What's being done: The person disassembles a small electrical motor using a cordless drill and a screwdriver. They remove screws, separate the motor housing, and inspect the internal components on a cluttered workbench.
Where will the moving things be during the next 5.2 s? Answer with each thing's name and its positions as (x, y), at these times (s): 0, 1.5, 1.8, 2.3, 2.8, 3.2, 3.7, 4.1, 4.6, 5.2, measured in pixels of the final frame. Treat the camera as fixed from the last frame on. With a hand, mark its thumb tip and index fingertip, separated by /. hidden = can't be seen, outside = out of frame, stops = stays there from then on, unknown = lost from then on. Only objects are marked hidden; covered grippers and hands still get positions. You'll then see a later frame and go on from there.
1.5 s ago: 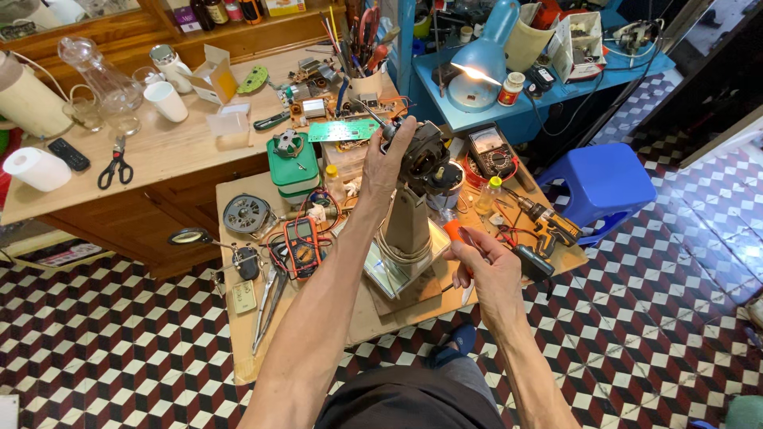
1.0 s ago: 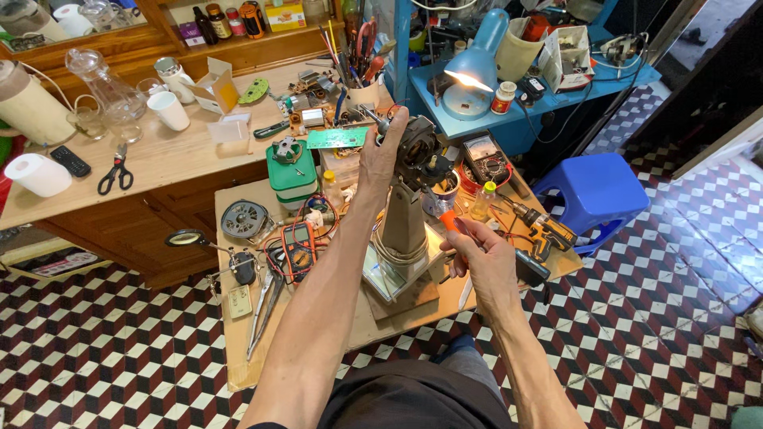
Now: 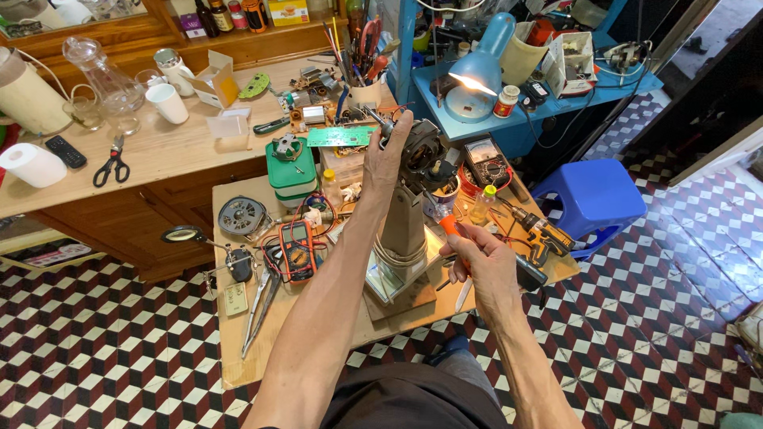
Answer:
orange-handled screwdriver: (449, 224) (472, 248) (480, 225) (472, 214) stops
dark grey fan motor: (421, 151) (416, 158) (405, 162) (399, 171) (404, 170) (401, 171) (400, 171) (399, 172) (406, 161) (410, 165)
left hand: (403, 120)/(403, 127) (398, 130)/(395, 129) (373, 118)/(389, 131) (374, 121)/(390, 132) (379, 120)/(392, 130) (376, 120)/(390, 131) (375, 122)/(389, 132) (374, 122)/(389, 132) (386, 112)/(397, 135) (406, 140)/(388, 125)
right hand: (456, 239)/(450, 227) (478, 262)/(474, 251) (490, 234)/(480, 227) (483, 222)/(470, 215) (487, 225)/(473, 219) (484, 227)/(470, 221) (483, 226)/(471, 221) (484, 225)/(469, 222) (497, 210)/(479, 231) (491, 219)/(465, 220)

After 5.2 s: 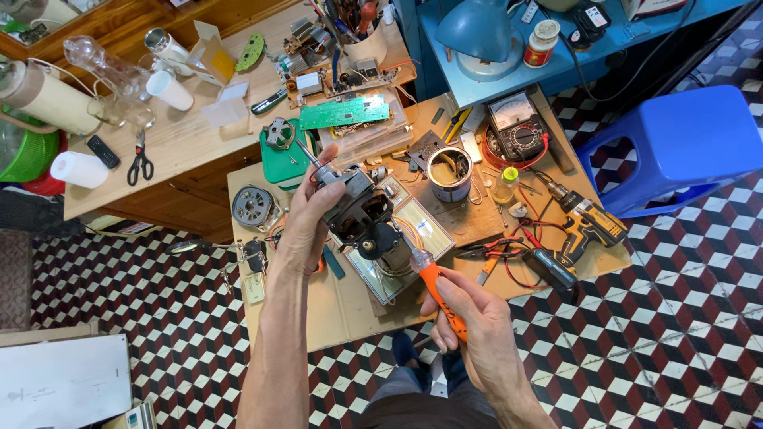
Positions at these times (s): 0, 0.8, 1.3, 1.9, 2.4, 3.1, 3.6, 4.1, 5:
left hand: (338, 187)/(332, 151) (333, 188)/(332, 153) (337, 193)/(338, 156) (340, 203)/(342, 158) (340, 203)/(343, 160) (336, 193)/(338, 159) (338, 193)/(337, 157) (333, 192)/(337, 159) (339, 199)/(343, 160)
right hand: (448, 284)/(425, 273) (460, 276)/(438, 296) (456, 282)/(431, 279) (448, 287)/(429, 277) (433, 295)/(440, 259) (432, 294)/(433, 270) (432, 296)/(429, 272) (433, 293)/(428, 270) (425, 295)/(432, 261)

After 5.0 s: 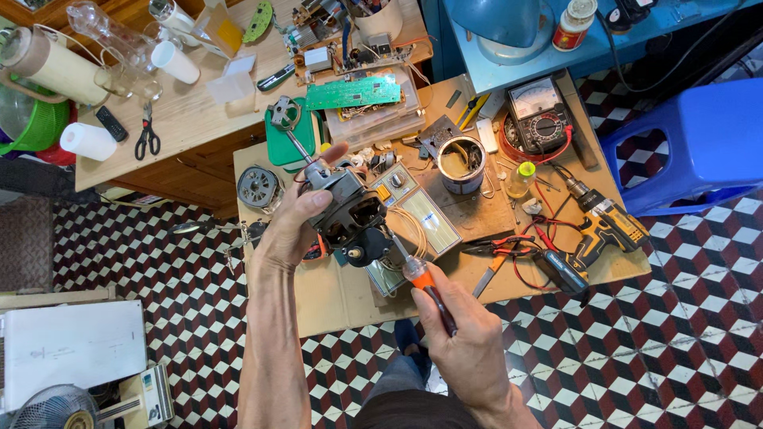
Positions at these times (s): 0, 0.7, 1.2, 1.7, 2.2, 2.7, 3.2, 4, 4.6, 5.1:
orange-handled screwdriver: (421, 279) (461, 299) (462, 318) (428, 340) (426, 343) (420, 347) (417, 348) (398, 352) (395, 345) (408, 353)
dark grey fan motor: (349, 210) (357, 205) (361, 192) (366, 199) (370, 199) (375, 199) (382, 195) (372, 202) (369, 195) (369, 196)
left hand: (331, 196)/(341, 151) (265, 151)/(313, 140) (297, 134)/(314, 141) (287, 138)/(314, 135) (290, 142)/(321, 137) (303, 137)/(326, 137) (308, 134)/(323, 134) (299, 141)/(311, 138) (286, 143)/(313, 129) (288, 146)/(308, 132)
right hand: (419, 300)/(429, 264) (460, 321)/(474, 289) (457, 338)/(470, 317) (422, 358)/(437, 340) (421, 360)/(436, 344) (415, 364)/(430, 346) (412, 365)/(427, 347) (391, 367)/(408, 345) (389, 361)/(403, 339) (400, 371)/(417, 346)

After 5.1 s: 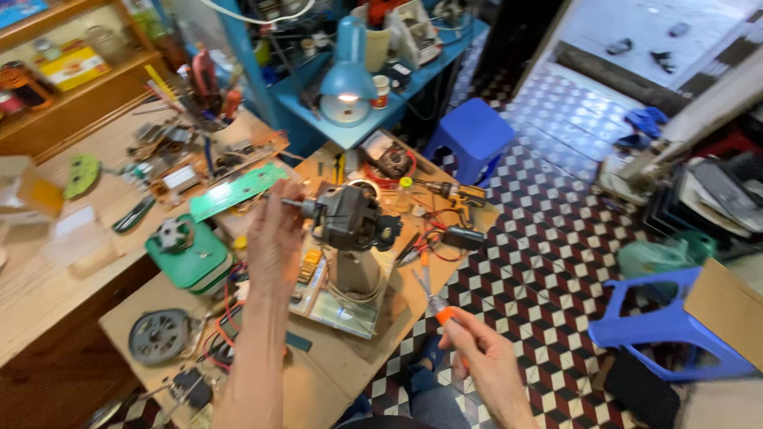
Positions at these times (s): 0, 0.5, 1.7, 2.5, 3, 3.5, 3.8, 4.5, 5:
orange-handled screwdriver: (444, 315) (452, 259) (425, 278) (427, 285) (425, 283) (422, 289) (425, 289) (433, 297) (433, 292)
left hand: (273, 203)/(280, 190) (272, 212)/(280, 201) (275, 205)/(287, 195) (278, 207)/(283, 198) (282, 202)/(287, 204) (276, 207)/(286, 195) stops
right hand: (451, 324)/(443, 310) (463, 269)/(452, 252) (436, 288)/(421, 270) (438, 297)/(426, 275) (436, 297)/(425, 275) (434, 304)/(426, 278) (438, 306)/(428, 277) (449, 308)/(429, 280) (448, 307)/(435, 286)

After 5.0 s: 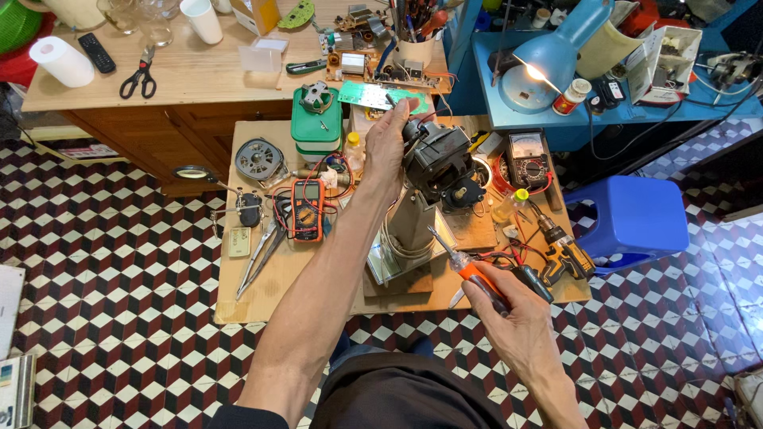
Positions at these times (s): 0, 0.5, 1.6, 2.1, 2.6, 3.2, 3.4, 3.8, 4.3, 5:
orange-handled screwdriver: (467, 269) (475, 260) (474, 259) (533, 218) (512, 222) (500, 275) (478, 263) (470, 256) (468, 252) (466, 250)
left hand: (401, 101)/(419, 101) (406, 101)/(413, 115) (410, 105)/(407, 113) (397, 102)/(410, 106) (397, 94)/(400, 98) (404, 99)/(406, 112) (400, 101)/(408, 110) stops
right hand: (468, 290)/(474, 267) (474, 279)/(484, 255) (473, 281)/(483, 259) (534, 231)/(534, 214) (521, 233)/(517, 215) (501, 288)/(502, 265) (478, 283)/(485, 259) (466, 270)/(476, 249) (464, 269)/(475, 248) (461, 267)/(473, 246)

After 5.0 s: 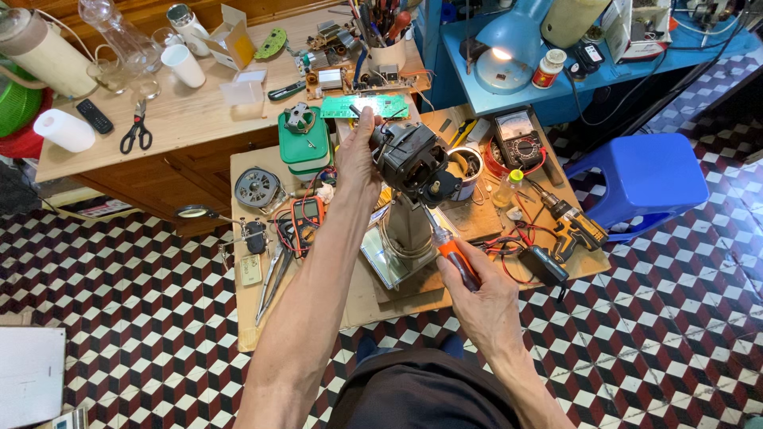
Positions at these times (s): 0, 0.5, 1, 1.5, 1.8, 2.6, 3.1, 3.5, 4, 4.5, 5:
left hand: (368, 110)/(378, 119) (367, 110)/(376, 119) (359, 112)/(381, 114) (360, 113)/(377, 119) (361, 112)/(377, 118) (361, 115)/(377, 120) (361, 113)/(379, 119) (362, 114)/(380, 120) (367, 188)/(350, 171) (417, 202)/(361, 142) (415, 196)/(369, 139)
right hand: (444, 264)/(454, 240) (444, 262)/(454, 237) (442, 260)/(453, 235) (442, 262)/(453, 238) (442, 263)/(453, 235) (442, 262)/(455, 238) (442, 265)/(454, 237) (444, 264)/(456, 238) (446, 264)/(455, 239) (450, 253)/(445, 234) (457, 238)/(443, 235)

